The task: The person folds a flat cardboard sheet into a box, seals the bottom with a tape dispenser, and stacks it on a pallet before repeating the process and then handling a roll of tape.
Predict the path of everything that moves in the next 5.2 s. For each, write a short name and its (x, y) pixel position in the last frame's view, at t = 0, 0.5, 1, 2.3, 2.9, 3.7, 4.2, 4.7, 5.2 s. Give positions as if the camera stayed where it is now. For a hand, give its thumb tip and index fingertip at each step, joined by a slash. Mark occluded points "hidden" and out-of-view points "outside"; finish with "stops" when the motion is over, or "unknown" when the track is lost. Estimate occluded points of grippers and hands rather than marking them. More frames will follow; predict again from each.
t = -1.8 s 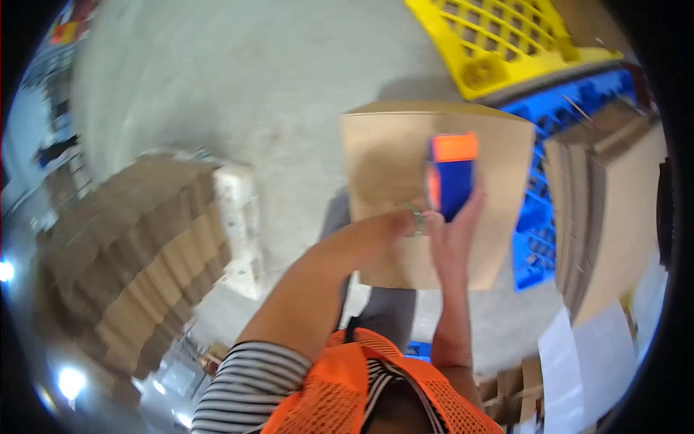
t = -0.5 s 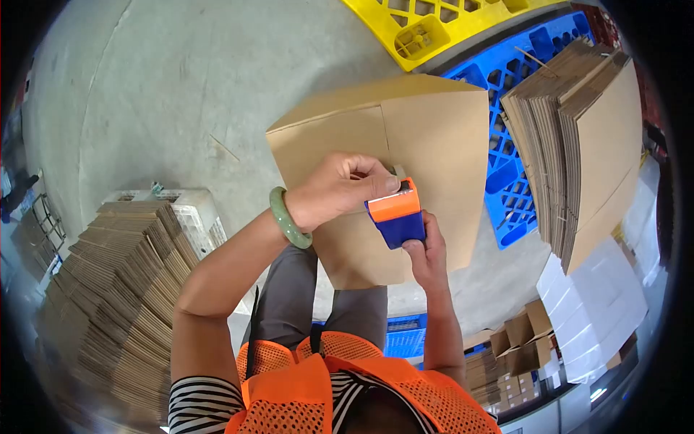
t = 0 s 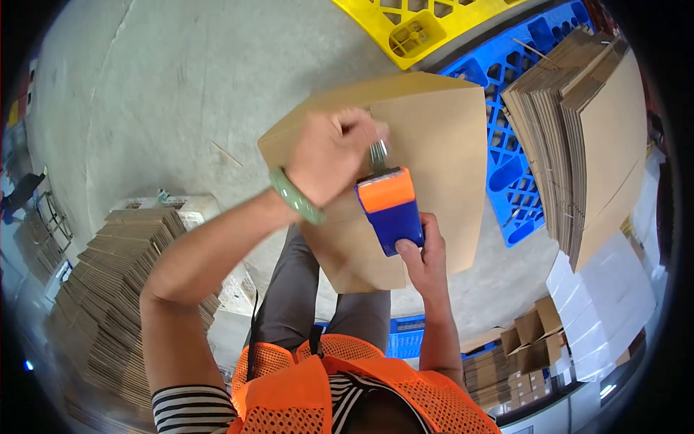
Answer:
blue and orange tape dispenser: (391, 210) (400, 224) (396, 213) (395, 196) (401, 322) (399, 276) (388, 271) (420, 254) (496, 185)
brown cardboard box: (380, 179) (380, 179) (380, 179) (387, 171) (373, 194) (352, 177) (380, 179) (342, 151) (423, 204)
left hand: (378, 122)/(377, 133) (348, 12)/(341, 21) (360, 63)/(354, 70) (387, 105)/(372, 87) (373, 96)/(358, 82) (355, 98)/(347, 55) (356, 295)/(368, 270) (361, 273)/(362, 254) (392, 285)/(384, 258)
right hand: (397, 241)/(407, 218) (405, 251)/(416, 235) (403, 243)/(416, 228) (396, 225)/(406, 212) (398, 337)/(405, 329) (388, 281)/(394, 278) (376, 264)/(375, 260) (416, 251)/(410, 251) (499, 181)/(489, 172)

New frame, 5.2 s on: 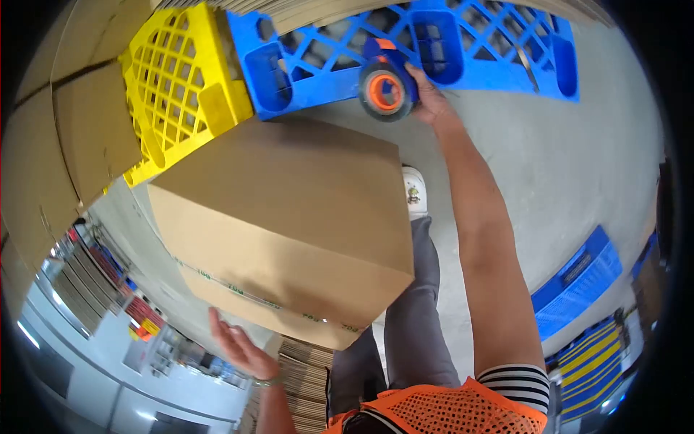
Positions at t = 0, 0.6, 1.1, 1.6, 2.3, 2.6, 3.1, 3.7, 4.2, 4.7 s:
blue and orange tape dispenser: (387, 82) (407, 89) stops
brown cardboard box: (284, 228) (294, 232) (202, 325) hidden hidden hidden hidden hidden hidden hidden
brown cardboard box: hidden hidden hidden hidden hidden hidden hidden hidden (187, 315) (224, 340)
left hand: (239, 329)/(219, 313) (249, 320)/(259, 306) (209, 382)/(219, 359) (122, 423)/(110, 411) (30, 271)/(31, 251) (33, 270)/(36, 255) (203, 8)/(207, 12) outside (302, 399)/(315, 379) (334, 409)/(312, 399)
right hand: (405, 65)/(394, 72) (422, 67)/(437, 65) (231, 355)/(230, 289) unknown

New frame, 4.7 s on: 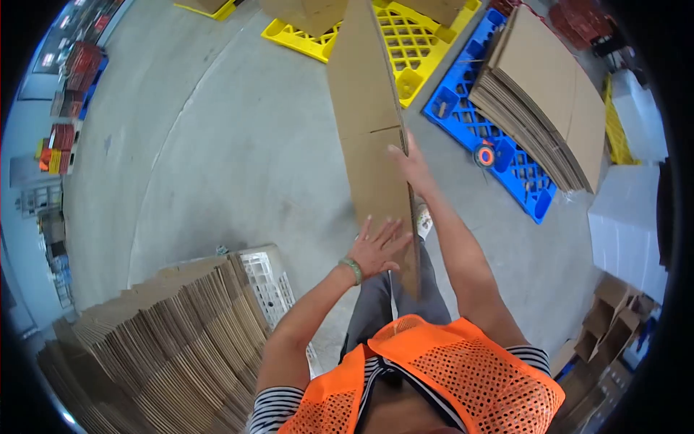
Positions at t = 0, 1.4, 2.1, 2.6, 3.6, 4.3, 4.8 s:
brown cardboard box: (374, 141) (384, 159) (393, 170) (375, 170) (398, 176) (403, 177) (422, 165)
left hand: (400, 267)/(403, 235) (359, 248)/(358, 238) (383, 177)/(351, 147) (392, 192)/(360, 152) (429, 172)/(404, 149) (421, 190)/(405, 163) (421, 175)/(407, 150)
right hand: (389, 152)/(398, 130) (478, 162)/(479, 160) (412, 144)/(442, 132) (425, 58)/(420, 51) (448, 179)/(470, 155) (427, 205)/(442, 173) (488, 176)/(498, 162)

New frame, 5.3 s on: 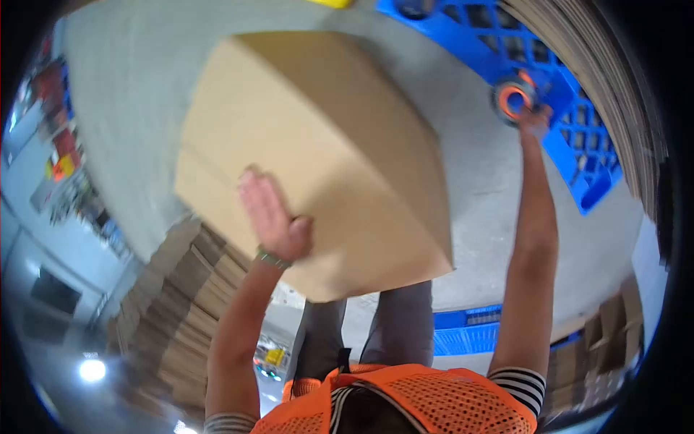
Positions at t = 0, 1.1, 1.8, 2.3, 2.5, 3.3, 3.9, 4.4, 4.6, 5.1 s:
blue and orange tape dispenser: (515, 98) (225, 237) (222, 246) (247, 275) (252, 274) (250, 268) (246, 265) (266, 270) (332, 319) (411, 328)
brown cardboard box: (314, 168) (322, 176) (267, 187) (267, 187) (267, 187) (291, 166) (289, 168) (291, 177) (302, 186) (303, 189)
left hand: (300, 212)/(262, 177) (334, 256)/(353, 233) (192, 213)/(205, 215) (137, 87)/(144, 88) (156, 64)/(157, 76) (257, 89)/(250, 86) (237, 76)/(274, 94) (216, 129)/(220, 105) (214, 125)/(216, 106) (198, 117)/(204, 107)
right hand: (519, 104)/(532, 103) (240, 266)/(265, 222) (233, 273)/(257, 237) (269, 302)/(296, 275) (277, 305)/(306, 281) (279, 311)/(312, 281) (270, 299)/(301, 275) (272, 303)/(306, 274) (333, 341)/(361, 320) (405, 342)/(426, 322)

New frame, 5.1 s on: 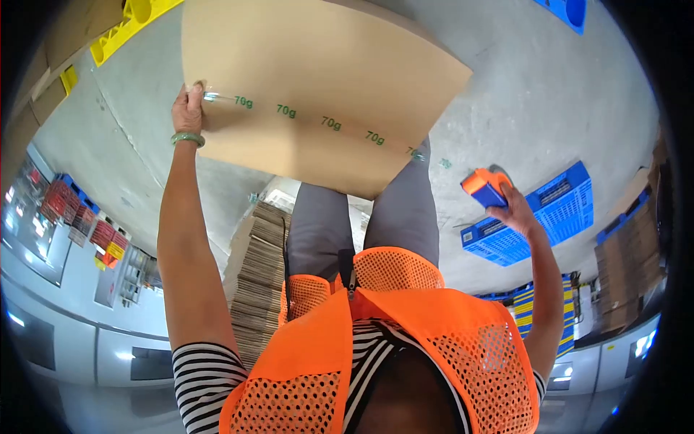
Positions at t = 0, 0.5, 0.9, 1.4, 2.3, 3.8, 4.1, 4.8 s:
blue and orange tape dispenser: (487, 189) (437, 123) (429, 122) (431, 120) outside hidden hidden hidden
brown cardboard box: (314, 98) (321, 77) (309, 64) (289, 62) (301, 64) hidden hidden hidden
left hand: (197, 84)/(200, 81) (233, 78)/(216, 49) (388, 182)/(387, 142) (388, 156)/(386, 129) (168, 108)/(160, 108) unknown
right hand: (489, 211)/(500, 183) (438, 143)/(445, 128) (425, 143)/(429, 136) (409, 120)/(414, 120) outside unknown

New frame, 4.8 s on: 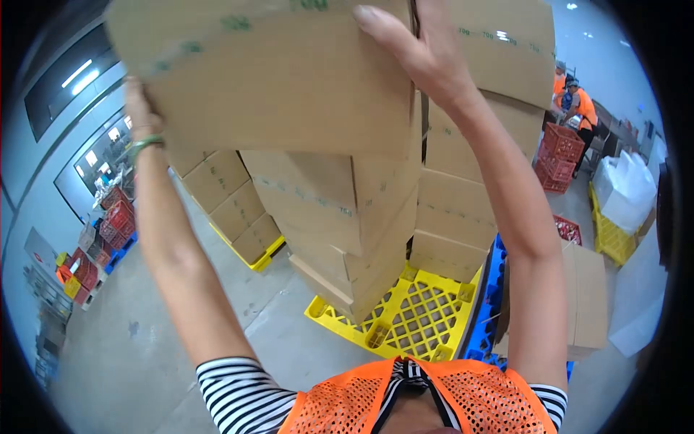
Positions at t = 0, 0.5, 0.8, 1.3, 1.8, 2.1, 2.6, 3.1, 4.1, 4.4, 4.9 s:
brown cardboard box: (271, 71) (314, 75) (326, 73) (451, 119) (451, 119) hidden hidden hidden hidden hidden hidden
brown cardboard box: (580, 298) (580, 298) (580, 298) (580, 298) (591, 296) (601, 291) hidden hidden outside outside outside
left hand: (135, 74)/(143, 66) (228, 120)/(235, 126) (260, 140)/(246, 130) (488, 357)/(482, 351) (507, 322)/(493, 318) (530, 323)/(521, 323) outside outside outside outside outside
right hand: (371, 16)/outside (393, 109)/(419, 74) (388, 151)/(397, 115) (528, 363)/(528, 366) (562, 339)/(569, 340) (574, 341)/(573, 344) (562, 403)/(567, 390) outside (530, 409)/(540, 400) outside (434, 430)/(433, 429)

